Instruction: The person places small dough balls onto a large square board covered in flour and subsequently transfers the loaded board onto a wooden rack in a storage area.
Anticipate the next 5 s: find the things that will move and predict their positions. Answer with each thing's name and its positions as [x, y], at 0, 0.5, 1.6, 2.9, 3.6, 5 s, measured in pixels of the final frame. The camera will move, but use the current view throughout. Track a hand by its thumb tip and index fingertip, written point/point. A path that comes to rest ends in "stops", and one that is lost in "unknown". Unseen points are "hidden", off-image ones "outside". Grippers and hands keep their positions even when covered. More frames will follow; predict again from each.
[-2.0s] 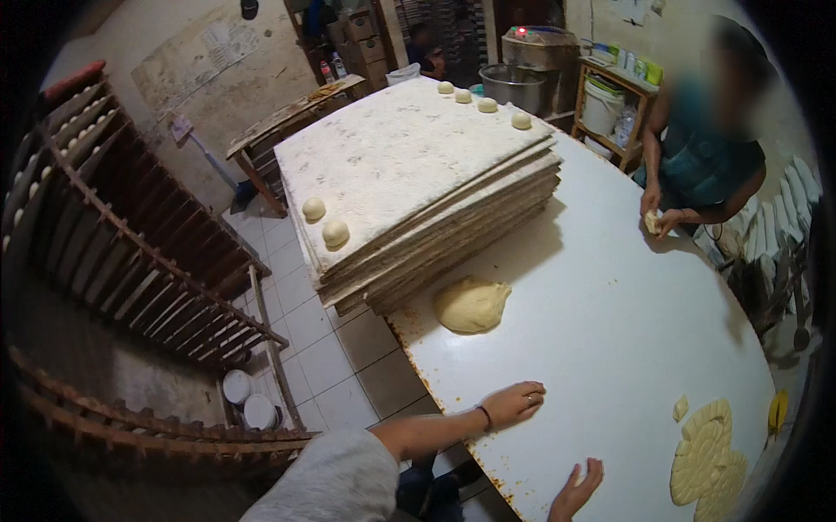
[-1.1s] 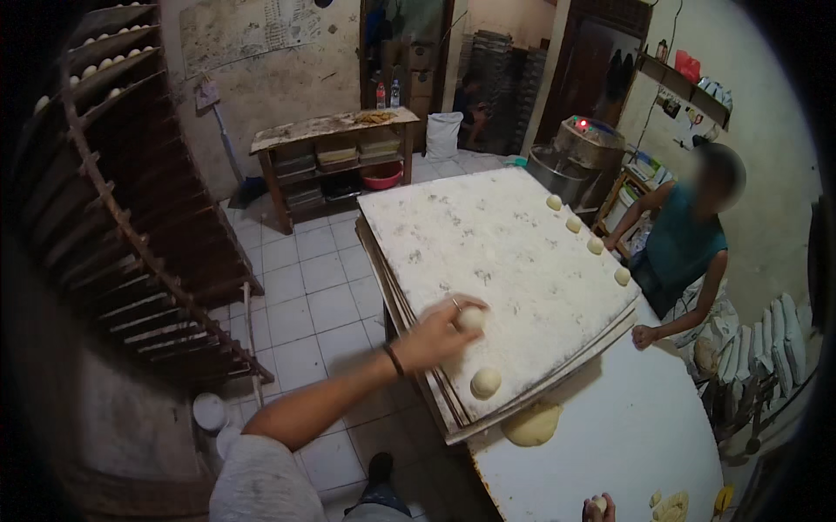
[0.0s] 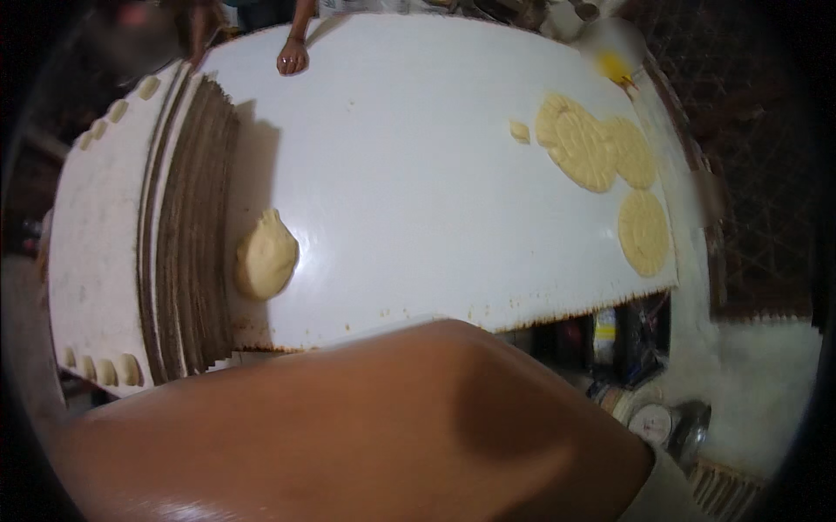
small dough ball: hidden hidden hidden hidden [517, 280] [36, 381]
left hand: [323, 440]/[327, 439] [501, 231]/[498, 220] [431, 290]/[434, 275] [427, 276]/[428, 262] [426, 284]/[422, 273] [78, 393]/[76, 393]
right hand: [118, 480]/[107, 464] [544, 159]/[551, 142] [486, 290]/[487, 271] [489, 277]/[490, 261] [516, 285]/[516, 268] [53, 371]/[49, 353]

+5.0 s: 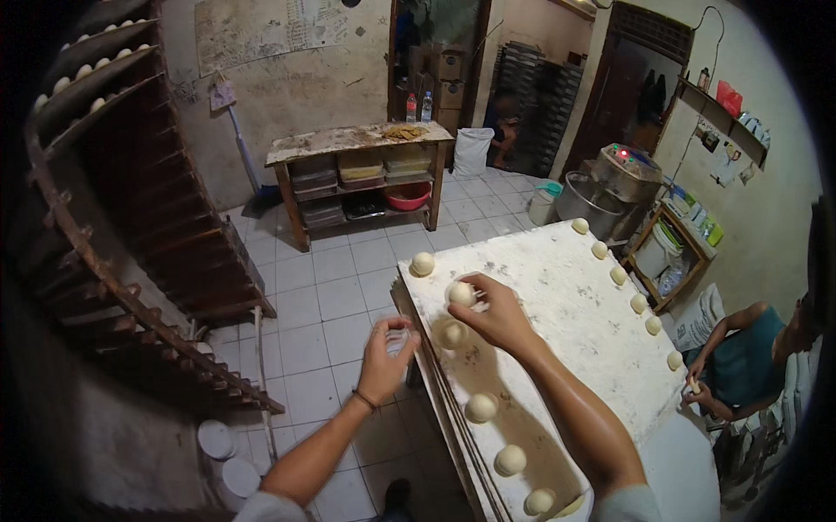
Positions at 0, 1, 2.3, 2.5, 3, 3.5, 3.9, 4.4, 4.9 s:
small dough ball: [460, 294] [443, 298] hidden hidden [441, 327] stops
left hand: [413, 339]/[404, 324] [447, 311]/[442, 286] outside outside outside outside outside outside outside
right hand: [450, 308]/[458, 285] [643, 503]/[647, 495] outside outside outside outside outside outside outside

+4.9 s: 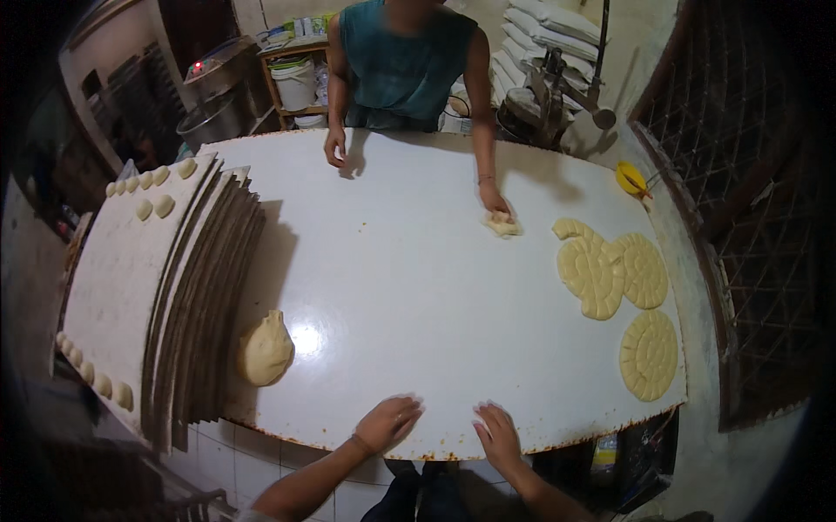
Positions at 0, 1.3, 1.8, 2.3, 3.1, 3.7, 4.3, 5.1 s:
small dough ball: hidden [213, 399] [96, 319] [97, 342] stops
small dough ball: hidden [433, 403] [113, 329] [115, 352] stops
small dough ball: hidden hidden hidden hidden [407, 418] hidden hidden [377, 414]
left hand: [411, 413]/[414, 404] [208, 419]/[214, 379] [97, 328]/[89, 301] [304, 486]/[299, 467] [411, 417]/[404, 410] [408, 417]/[411, 404] [409, 392]/[412, 381] [382, 423]/[385, 414]
right hand: [472, 428]/[476, 412] [423, 406]/[426, 391] [119, 345]/[115, 317] [508, 387]/[511, 383] [482, 402]/[485, 391] [454, 397]/[455, 377] [465, 388]/[469, 372] [488, 413]/[488, 394]

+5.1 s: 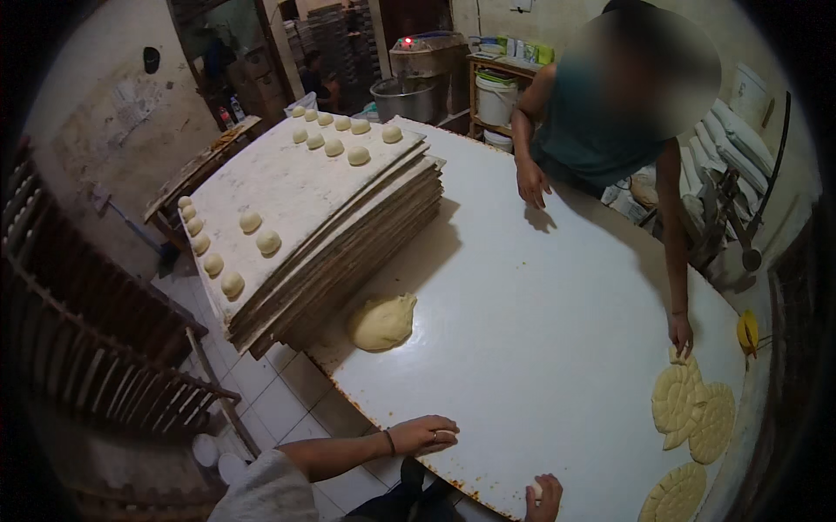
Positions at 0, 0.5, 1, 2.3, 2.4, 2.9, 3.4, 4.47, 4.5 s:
small dough ball: [445, 435] [379, 360] [296, 248] [219, 212] stops
small dough ball: [536, 492] hidden hidden [230, 222] stops
small dough ball: hidden hidden hidden hidden hidden [590, 457] hidden [529, 491] [529, 491]
left hand: [445, 444]/[453, 438] [471, 436]/[471, 431] [286, 255]/[297, 236] [322, 447]/[334, 451] [331, 447]/[337, 448] [471, 510]/[475, 499] [478, 458]/[490, 444] [450, 443]/[459, 437] [441, 442]/[451, 438]
right hand: [525, 489]/[538, 475] [516, 462]/[530, 452] [502, 444]/[511, 435] [609, 490]/[603, 492] [649, 462]/[644, 467] [583, 452]/[586, 455] [507, 463]/[518, 447] [520, 480]/[532, 469] [530, 481]/[542, 470]

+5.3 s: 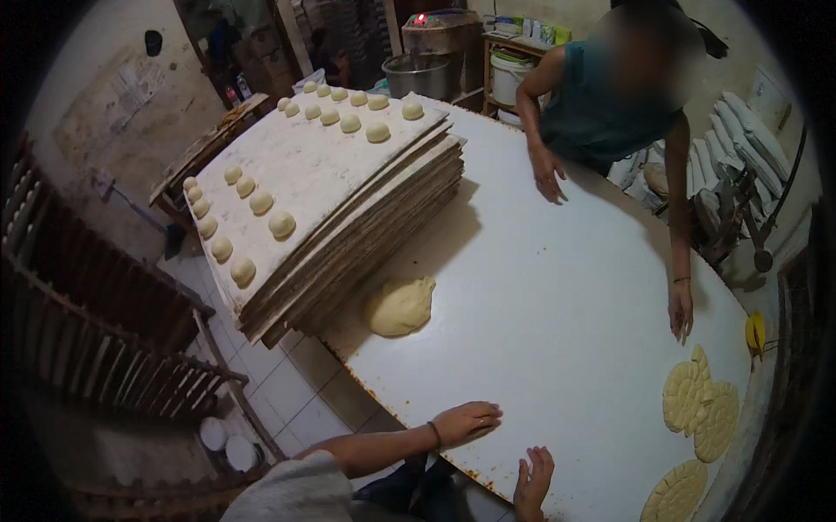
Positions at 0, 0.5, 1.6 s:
small dough ball: hidden [444, 414] [211, 153]
small dough ball: [542, 478] [547, 473] [224, 159]
left hand: [485, 428]/[487, 421] [455, 414]/[456, 410] [168, 238]/[169, 235]
right hand: [519, 465]/[526, 454] [543, 467]/[546, 460] [220, 166]/[225, 155]

